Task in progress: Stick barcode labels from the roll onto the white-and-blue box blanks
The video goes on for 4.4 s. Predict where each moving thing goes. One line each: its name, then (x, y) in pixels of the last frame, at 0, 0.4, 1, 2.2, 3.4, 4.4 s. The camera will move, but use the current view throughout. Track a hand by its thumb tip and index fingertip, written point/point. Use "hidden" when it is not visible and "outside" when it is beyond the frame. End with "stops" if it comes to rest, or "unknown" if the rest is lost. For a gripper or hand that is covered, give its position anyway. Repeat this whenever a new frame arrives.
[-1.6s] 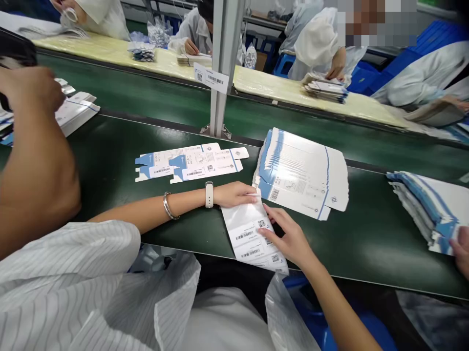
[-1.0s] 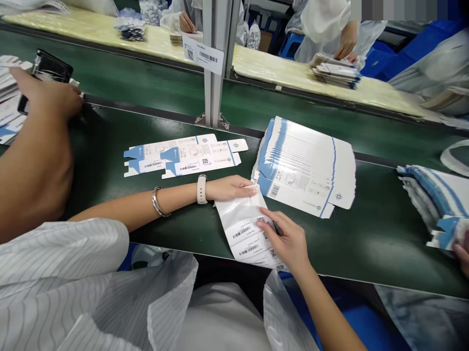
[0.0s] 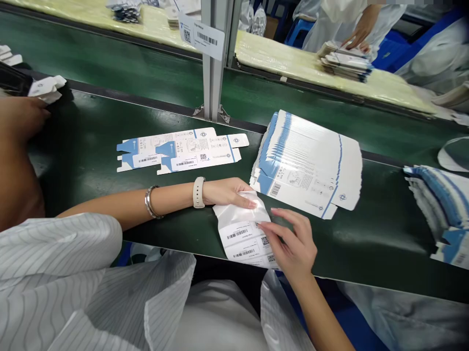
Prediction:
white-and-blue box blank: (304, 190) (304, 190) (304, 190) (304, 190) (304, 190) (323, 161)
barcode label backing strip: (246, 231) (251, 245) (249, 228) (244, 227) (242, 237) (248, 257)
white barcode label: (245, 231) (264, 217) (289, 198) (280, 198) (283, 195) (277, 163)
left hand: (262, 209)/(255, 211) (254, 215)/(249, 218) (246, 212)/(247, 206) (249, 212)/(242, 207) (252, 218)/(249, 206) (254, 222)/(250, 220)

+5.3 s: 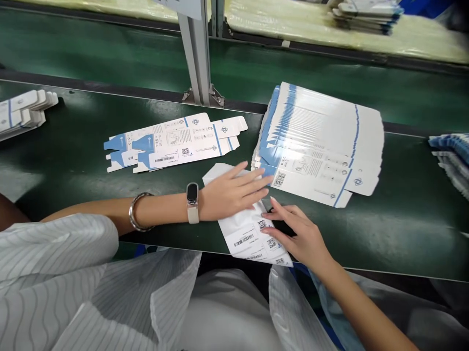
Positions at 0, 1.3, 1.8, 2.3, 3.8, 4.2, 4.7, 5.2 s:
white barcode label: (249, 230) (249, 230) (252, 228) hidden (285, 187) (285, 185) (288, 178) (286, 187)
left hand: (254, 205)/(268, 189) (254, 219)/(269, 209) (259, 217)/(270, 213) (251, 227)/(268, 203) (257, 215)/(264, 187) (258, 215)/(265, 186) (258, 219)/(265, 186) (258, 221)/(267, 186)
right hand: (265, 230)/(270, 198) (271, 227)/(270, 209) (277, 221)/(272, 219) unknown

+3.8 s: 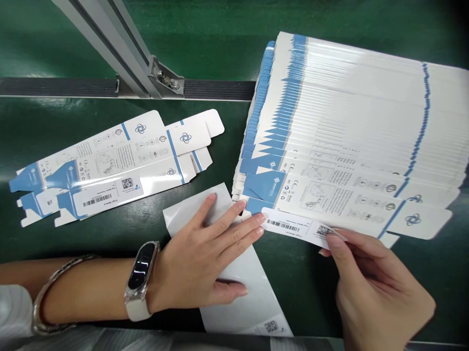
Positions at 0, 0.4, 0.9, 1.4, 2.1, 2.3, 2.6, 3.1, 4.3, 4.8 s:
white-and-blue box blank: (337, 207) (337, 207) (337, 207) (337, 207) (337, 207) (337, 207) (337, 207) (337, 207) (337, 207) (389, 260)
white barcode label: (299, 228) (297, 226) (306, 235) (301, 233) (298, 230) (298, 230) (298, 230) (298, 230) (298, 230) (306, 254)
left hand: (251, 290)/(263, 232) (252, 291)/(263, 230) (250, 306)/(263, 237) (248, 322)/(266, 245) (247, 332)/(266, 248) (246, 331)/(264, 248) (245, 331)/(264, 249) (246, 328)/(265, 249) (251, 298)/(267, 235) (246, 316)/(262, 242)
right hand: (328, 240)/(339, 229) (325, 236)/(333, 224) (240, 281)/(260, 236) (304, 275)/(345, 251) (312, 276)/(332, 239) (304, 273)/(308, 240) (307, 280)/(319, 247) (317, 294)/(307, 260) (332, 281)/(331, 265) (454, 327)/outside

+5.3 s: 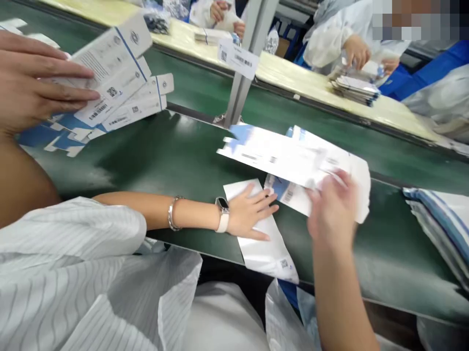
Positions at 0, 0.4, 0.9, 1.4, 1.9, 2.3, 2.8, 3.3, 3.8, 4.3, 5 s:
white-and-blue box blank: (282, 156) (190, 136) (190, 136) (190, 136) (190, 136) hidden hidden hidden hidden hidden hidden
barcode label backing strip: (258, 236) (249, 227) (250, 227) (248, 230) stops
white barcode label: (258, 158) (179, 139) (179, 139) (179, 139) (179, 139) hidden hidden hidden hidden hidden hidden
white barcode label: hidden (257, 259) (258, 258) (349, 263) (294, 209) (292, 203) (292, 202) (291, 200) (292, 200) stops
left hand: (270, 242)/(279, 207) (260, 231)/(276, 209) (259, 231)/(276, 209) (261, 233)/(274, 208) (261, 228)/(273, 198) (263, 224)/(275, 201) stops
right hand: (316, 179)/(321, 169) (273, 264)/(273, 240) (273, 254)/(273, 248) (367, 267)/(373, 261) (311, 211)/(314, 210) (306, 207)/(309, 206) (305, 207)/(309, 206) (304, 207)/(307, 204) (312, 207)/(342, 199) (277, 221)/(298, 199) (312, 238)/(330, 218)

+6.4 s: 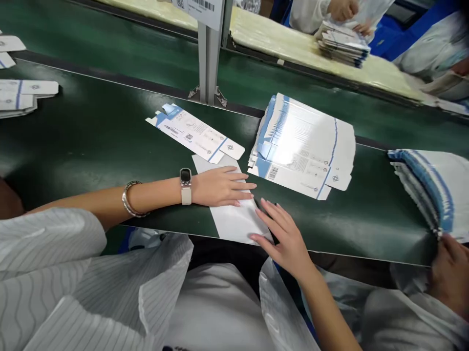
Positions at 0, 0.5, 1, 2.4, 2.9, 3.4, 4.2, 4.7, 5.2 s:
barcode label backing strip: (233, 207) (230, 204) (228, 198) (244, 181) (253, 205) (250, 247) (233, 227) stops
white barcode label: hidden hidden hidden (206, 139) (200, 156) (212, 198) (309, 201) (283, 188) (276, 189)
left hand: (239, 204)/(254, 198) (229, 183)/(242, 181) (241, 206)/(251, 192) (242, 120)/(240, 125) unknown
right hand: (257, 234)/(258, 207) (256, 225)/(254, 208) (257, 218)/(259, 199) (258, 134)/(259, 105) (289, 180)/(288, 139) (280, 232)/(276, 211) (323, 213)/(333, 205) (295, 190)/(305, 187) (286, 185)/(296, 185)

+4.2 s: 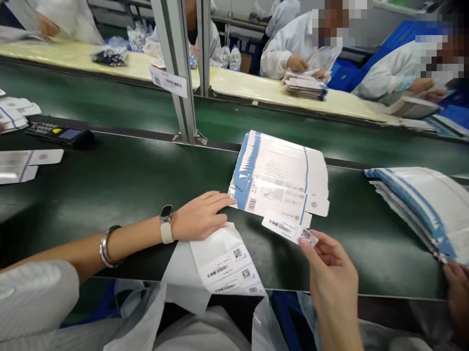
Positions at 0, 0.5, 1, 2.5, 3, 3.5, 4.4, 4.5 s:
white-and-blue box blank: (277, 203) (277, 203) (277, 203) (277, 203) (276, 205) (244, 170) (171, 176) (171, 176)
barcode label backing strip: (218, 263) (222, 251) (222, 244) (217, 255) (220, 268) (214, 281) (225, 272) (225, 272)
white barcode label: (289, 230) (267, 216) (262, 217) (263, 213) (262, 213) (221, 175) (163, 186) (163, 186)
left hand: (226, 224)/(220, 226) (229, 223)/(222, 226) (229, 220)/(220, 224) (229, 223)/(228, 224) (229, 227)/(228, 225) (235, 244)/(227, 241) (241, 239)/(236, 221) (242, 240)/(239, 222)
right hand: (303, 243)/(313, 233) (277, 217)/(289, 213) (269, 213)/(280, 212) (228, 238)/(239, 202) (292, 229)/(326, 223) (286, 197)/(306, 182) (249, 260)/(245, 240) (247, 258)/(245, 240)

